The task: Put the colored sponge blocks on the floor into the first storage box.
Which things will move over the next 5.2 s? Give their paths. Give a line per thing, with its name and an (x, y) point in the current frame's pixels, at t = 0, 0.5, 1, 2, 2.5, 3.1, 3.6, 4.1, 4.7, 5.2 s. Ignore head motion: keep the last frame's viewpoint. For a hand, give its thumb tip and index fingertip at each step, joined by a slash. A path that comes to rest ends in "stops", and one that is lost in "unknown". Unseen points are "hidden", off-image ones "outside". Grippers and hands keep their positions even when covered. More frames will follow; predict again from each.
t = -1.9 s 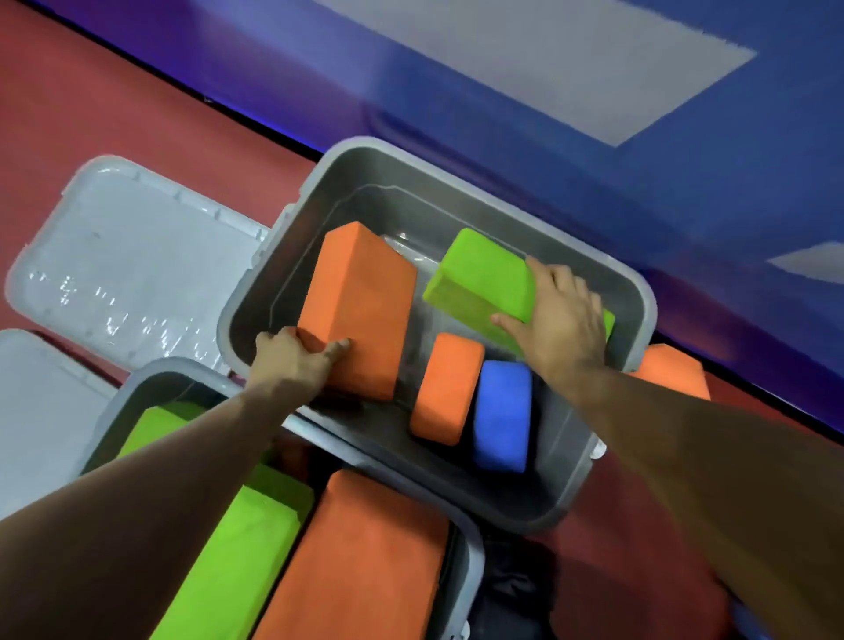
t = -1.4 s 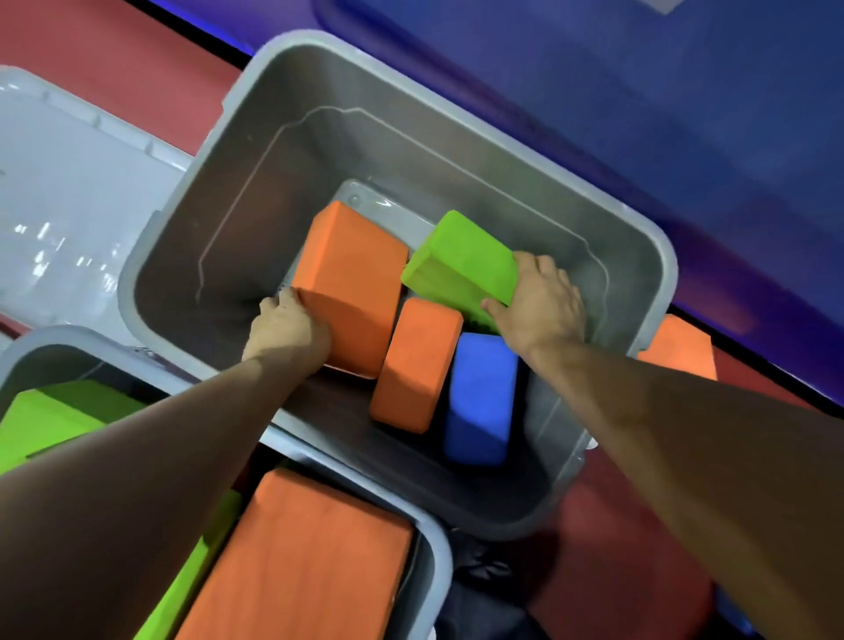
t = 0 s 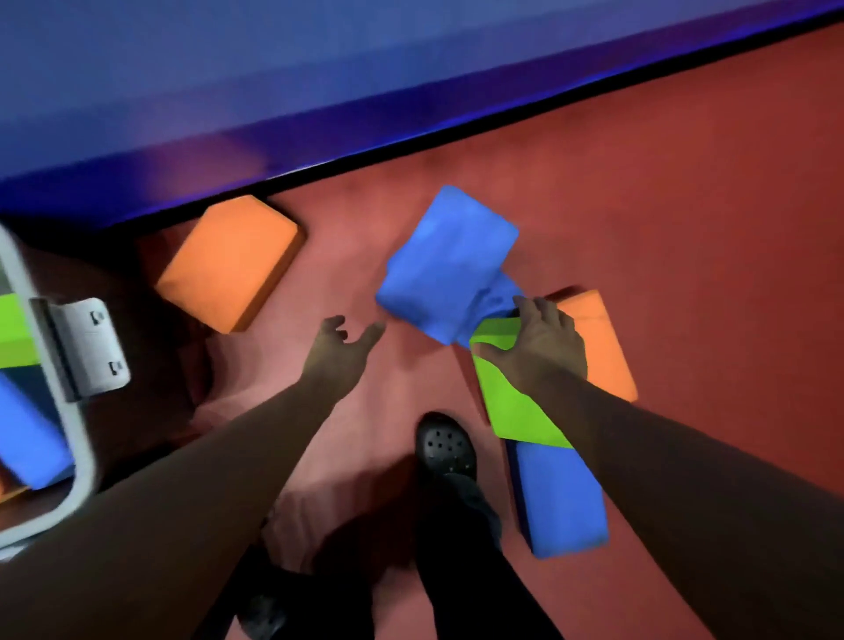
blue sponge block: (447, 261) (449, 260) (323, 251) outside outside outside stops
green sponge block: (517, 385) (523, 386) (461, 351) outside outside outside stops
orange sponge block: (231, 261) (231, 261) (231, 261) (231, 261) (231, 261) (231, 261) (225, 257) (229, 261) (254, 257) outside
blue sponge block: (491, 303) (491, 303) (491, 303) (491, 303) (491, 303) (491, 303) (462, 271) (468, 288) (431, 299) (112, 323)
left hand: (388, 317)/(346, 317) (434, 290)/(421, 309) (291, 289)/(291, 308) outside outside (13, 391)/(7, 365) (222, 289)/(201, 324) (223, 279)/(205, 321) (222, 294)/(212, 328) outside
right hand: (476, 344)/(517, 299) (493, 347)/(523, 316) (435, 299)/(492, 279) outside outside (123, 343)/(185, 289) (374, 293)/(415, 239) (410, 277)/(473, 234) (374, 274)/(432, 255) outside

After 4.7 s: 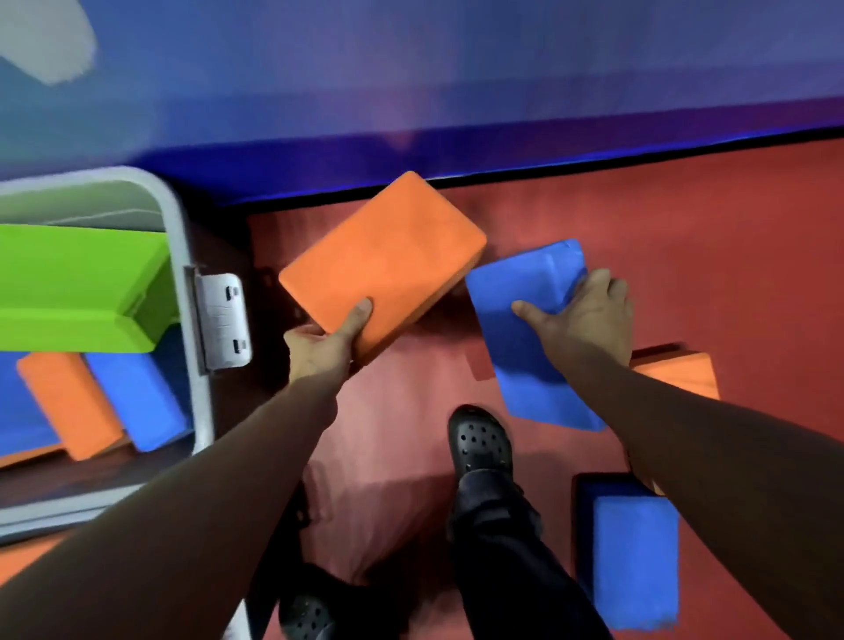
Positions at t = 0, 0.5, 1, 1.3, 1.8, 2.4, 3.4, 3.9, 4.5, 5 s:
orange sponge block: (384, 261) outside outside outside outside stops
blue sponge block: (541, 334) (280, 319) outside outside outside stops
blue sponge block: (629, 554) (629, 554) (629, 554) (629, 554) (629, 554) (629, 554) (649, 568) (646, 571) (611, 585) outside
orange sponge block: (678, 383) (678, 383) (678, 383) (678, 383) (678, 383) (678, 383) (678, 383) (688, 385) (704, 388) (392, 304)
left hand: (369, 297)/(332, 325) outside outside outside outside (217, 536)/(201, 450) (666, 545)/(611, 478) (632, 558)/(609, 512) (594, 589)/(565, 495) outside
right hand: (515, 304)/(577, 294) (141, 304)/(219, 264) outside outside outside (372, 484)/(404, 410) (684, 493)/(730, 491) unknown

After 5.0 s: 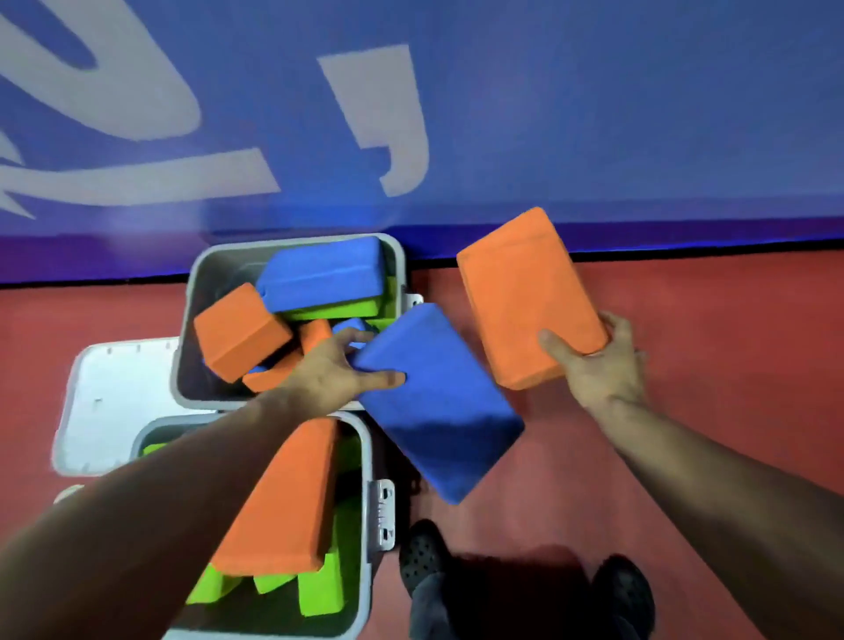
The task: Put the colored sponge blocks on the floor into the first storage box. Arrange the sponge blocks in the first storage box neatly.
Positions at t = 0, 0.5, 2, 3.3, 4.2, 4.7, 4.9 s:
blue sponge block: (437, 400) (232, 376) (284, 399) (284, 399) (304, 389) (329, 351) (322, 356)
orange sponge block: (530, 298) (339, 256) (281, 264) stops
left hand: (408, 383)/(379, 352) (194, 382)/(204, 406) outside unknown
right hand: (537, 333)/(593, 313) (321, 242)/(377, 260) outside/(86, 245) unknown

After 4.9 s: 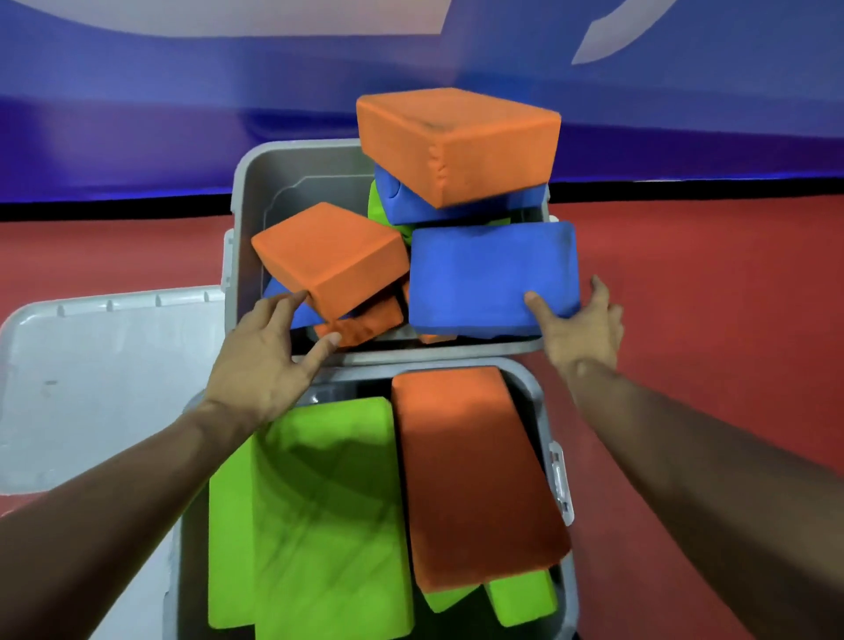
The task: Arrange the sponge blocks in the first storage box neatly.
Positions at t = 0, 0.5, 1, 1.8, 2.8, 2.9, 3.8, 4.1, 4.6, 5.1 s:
blue sponge block: (493, 278) (495, 309) stops
scuffed green sponge block: (330, 521) (330, 521) (330, 521) (378, 514) (391, 510) (391, 514) (447, 505) (478, 488) (516, 540) (512, 535)
green sponge block: (231, 534) (231, 534) (231, 534) (231, 534) (300, 526) (291, 522) (241, 558) (239, 546) (240, 536) (232, 547)
left hand: (335, 336)/(303, 296) (256, 408)/(204, 351) outside (260, 612)/(236, 567) (317, 605)/(287, 573) (302, 603)/(264, 564) outside/(187, 609) outside/(196, 598) (171, 631)/(199, 591) (218, 638)/(276, 601)
right hand: (532, 295)/(588, 284) (420, 421)/(436, 361) outside (356, 637)/(395, 558) outside/(389, 547) outside/(378, 548) outside/(447, 558) (434, 597)/(469, 540) outside/(420, 627) outside/(314, 617)

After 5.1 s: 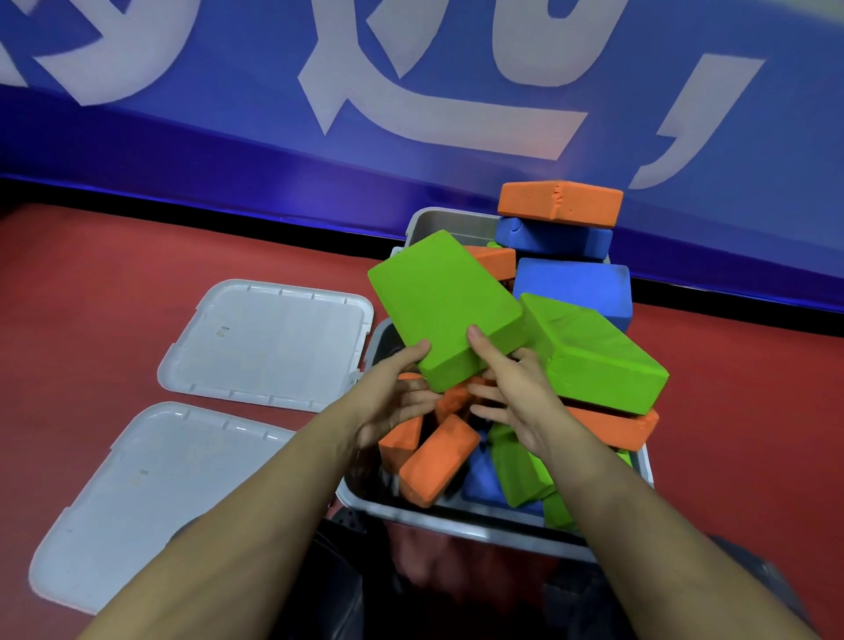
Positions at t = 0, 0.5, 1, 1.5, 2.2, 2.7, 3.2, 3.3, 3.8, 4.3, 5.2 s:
green sponge block: (446, 306) (470, 310) (467, 322) (462, 338) (462, 336) (464, 340) (469, 332) (469, 330) (463, 333) (448, 342) (417, 343)
orange sponge block: (401, 435) (406, 404) (407, 399) (404, 412) (403, 402) (403, 402) (403, 402) (403, 402) (408, 411) (406, 443) (403, 460)
orange sponge block: (438, 459) (438, 459) (438, 459) (438, 459) (447, 442) (451, 450) (455, 457) (456, 456) (447, 458) stops
left hand: (430, 345)/(444, 365) (412, 424)/(389, 413) (427, 431)/(386, 417) (409, 450)/(384, 443) (461, 463)/(425, 430) unknown
right hand: (465, 332)/(481, 348) (463, 342)/(513, 339) (459, 348)/(506, 341) (455, 355)/(503, 336) (455, 345)/(506, 326) (457, 347)/(507, 328) (464, 342)/(515, 329) (464, 339)/(516, 326) (460, 342)/(511, 327) (440, 338)/(484, 336) (428, 324)/(436, 347)

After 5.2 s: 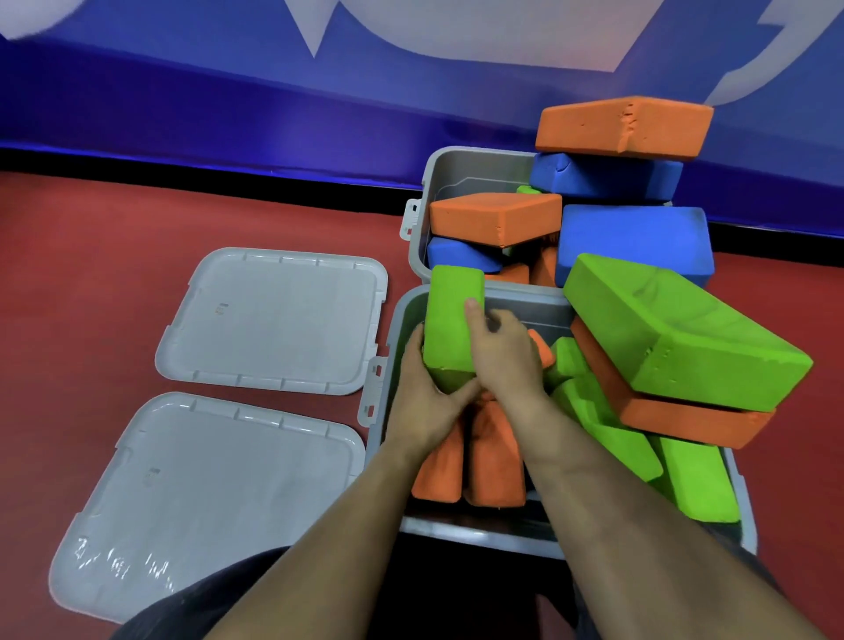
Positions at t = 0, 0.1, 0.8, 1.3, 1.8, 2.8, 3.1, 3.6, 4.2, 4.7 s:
green sponge block: (455, 325) (452, 322) (449, 336) (459, 343) (447, 346) (452, 353) stops
orange sponge block: (538, 350) (538, 350) (512, 356) (517, 358) (514, 362) (496, 357) (490, 358) (491, 362) (498, 363) (497, 358)
left hand: (488, 376)/(429, 323) (460, 367)/(416, 320) (470, 360)/(425, 338) (488, 361)/(439, 357) (473, 363)/(445, 362) (472, 366)/(446, 357) (460, 369)/(446, 357) (460, 377)/(436, 355) (462, 398)/(447, 378) (460, 392)/(442, 373)
right hand: (470, 302)/(478, 327) (504, 312)/(502, 340) (481, 341)/(536, 377) (485, 341)/(539, 365) (485, 355)/(533, 364) (476, 362)/(497, 353) (473, 366)/(493, 355) (474, 368)/(496, 350) (486, 401)/(492, 390) (482, 394)/(492, 383)

